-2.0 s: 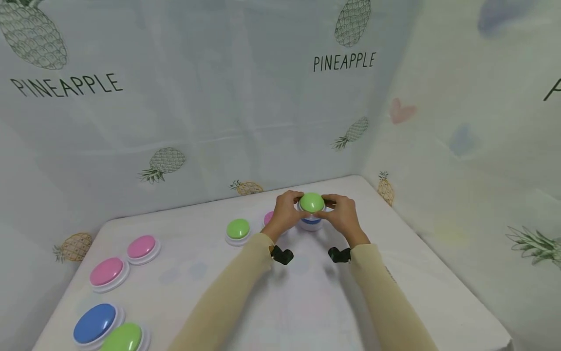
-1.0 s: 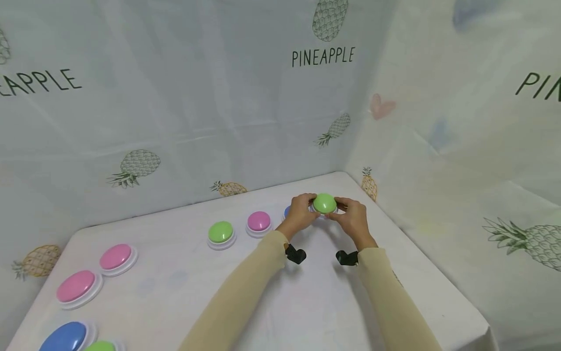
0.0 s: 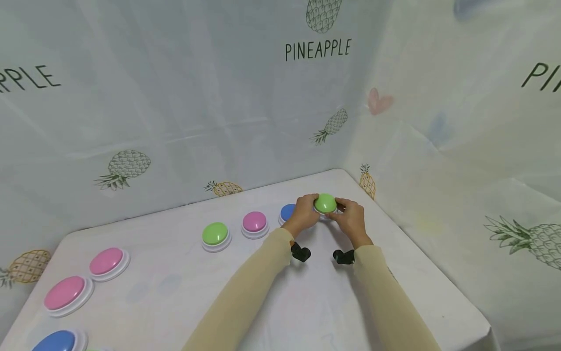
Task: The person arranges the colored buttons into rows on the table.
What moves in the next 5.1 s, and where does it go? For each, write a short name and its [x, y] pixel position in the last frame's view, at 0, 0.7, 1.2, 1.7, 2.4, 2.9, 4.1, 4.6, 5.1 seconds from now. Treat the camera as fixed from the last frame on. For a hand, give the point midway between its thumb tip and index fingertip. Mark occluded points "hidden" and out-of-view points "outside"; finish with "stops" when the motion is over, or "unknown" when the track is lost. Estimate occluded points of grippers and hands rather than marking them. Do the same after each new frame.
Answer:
green push button: [325, 204] [325, 205] [326, 205] [324, 205] [318, 212] stops
left hand: [320, 205] [322, 207] [325, 208] [322, 208] [298, 203] [256, 204] [136, 242] [91, 259] [86, 267]
right hand: [335, 208] [334, 208] [335, 209] [335, 207] [307, 203] [268, 208] [171, 248] [146, 259] [126, 270]

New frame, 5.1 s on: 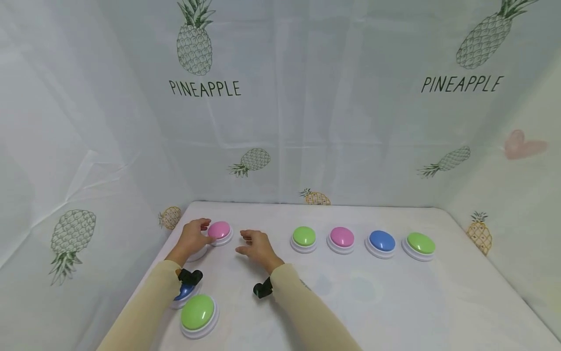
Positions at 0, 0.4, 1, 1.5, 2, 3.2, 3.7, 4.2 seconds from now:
pink push button: [219, 231] [219, 232] [223, 233] [233, 236] [240, 238] [259, 241] [278, 251] [292, 265]
left hand: [210, 233] [212, 234] [214, 237] [224, 243] [233, 243] [254, 246] [274, 258] [288, 272]
right hand: [237, 244] [228, 247] [230, 245] [242, 241] [245, 243] [264, 246] [283, 258] [298, 272]

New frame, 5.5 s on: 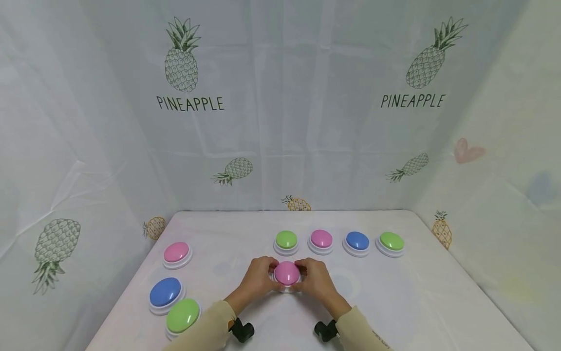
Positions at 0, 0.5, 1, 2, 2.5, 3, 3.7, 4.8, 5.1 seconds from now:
green push button: [183, 317] [183, 317] [183, 317] [183, 317] [183, 317] [183, 317] [181, 317] [206, 296] [219, 288]
left hand: [284, 281] [283, 281] [281, 281] [242, 276] [205, 295] [182, 310] [180, 324] [204, 300] [217, 291]
right hand: [293, 280] [292, 282] [293, 278] [258, 273] [223, 290] [200, 306] [190, 319] [213, 297] [226, 288]

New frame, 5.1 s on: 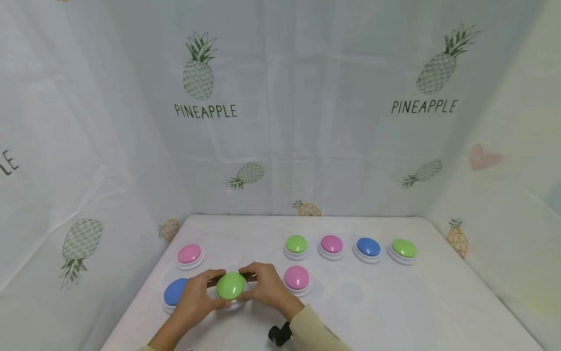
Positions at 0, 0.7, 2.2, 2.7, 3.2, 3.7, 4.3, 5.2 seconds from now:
green push button: [231, 288] [267, 269] [339, 270] [344, 274] [345, 277] [346, 277] [344, 278] [337, 279]
left hand: [228, 292] [263, 272] [334, 273] [340, 277] [341, 280] [341, 281] [339, 278] [305, 266]
right hand: [236, 290] [272, 272] [343, 275] [348, 280] [349, 283] [349, 284] [350, 281] [311, 266]

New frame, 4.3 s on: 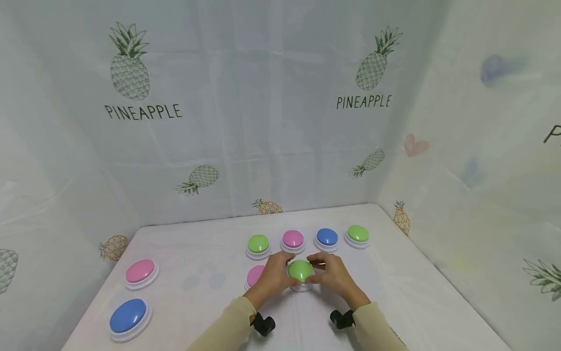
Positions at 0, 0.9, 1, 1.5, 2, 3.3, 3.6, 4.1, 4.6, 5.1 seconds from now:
blue push button: [129, 318] [129, 318] [129, 318] [129, 318] [129, 318] [127, 313] [127, 313] [137, 305] [152, 290] [177, 275]
left hand: [299, 273] [265, 266] [258, 266] [222, 272] [180, 285] [118, 322] [118, 323] [127, 313] [142, 295] [169, 280]
right hand: [309, 274] [270, 265] [265, 265] [232, 272] [199, 285] [141, 319] [139, 318] [143, 309] [157, 291] [182, 278]

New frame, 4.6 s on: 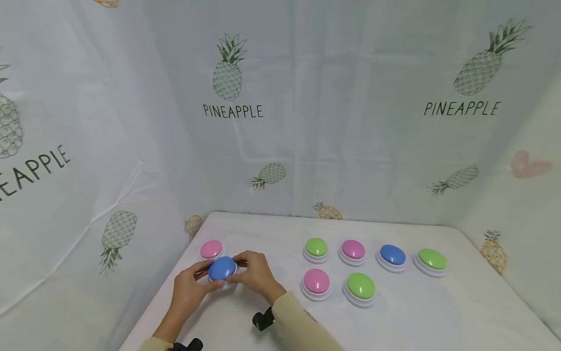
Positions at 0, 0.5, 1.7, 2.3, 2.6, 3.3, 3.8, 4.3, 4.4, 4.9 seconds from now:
blue push button: [222, 270] [244, 262] [307, 252] [349, 259] [369, 265] [405, 276] [409, 283] [411, 287] stops
left hand: [216, 274] [238, 265] [302, 255] [343, 260] [364, 266] [400, 279] [404, 285] [406, 289] stops
right hand: [228, 273] [249, 266] [314, 257] [355, 265] [376, 271] [412, 286] [418, 293] [421, 298] stops

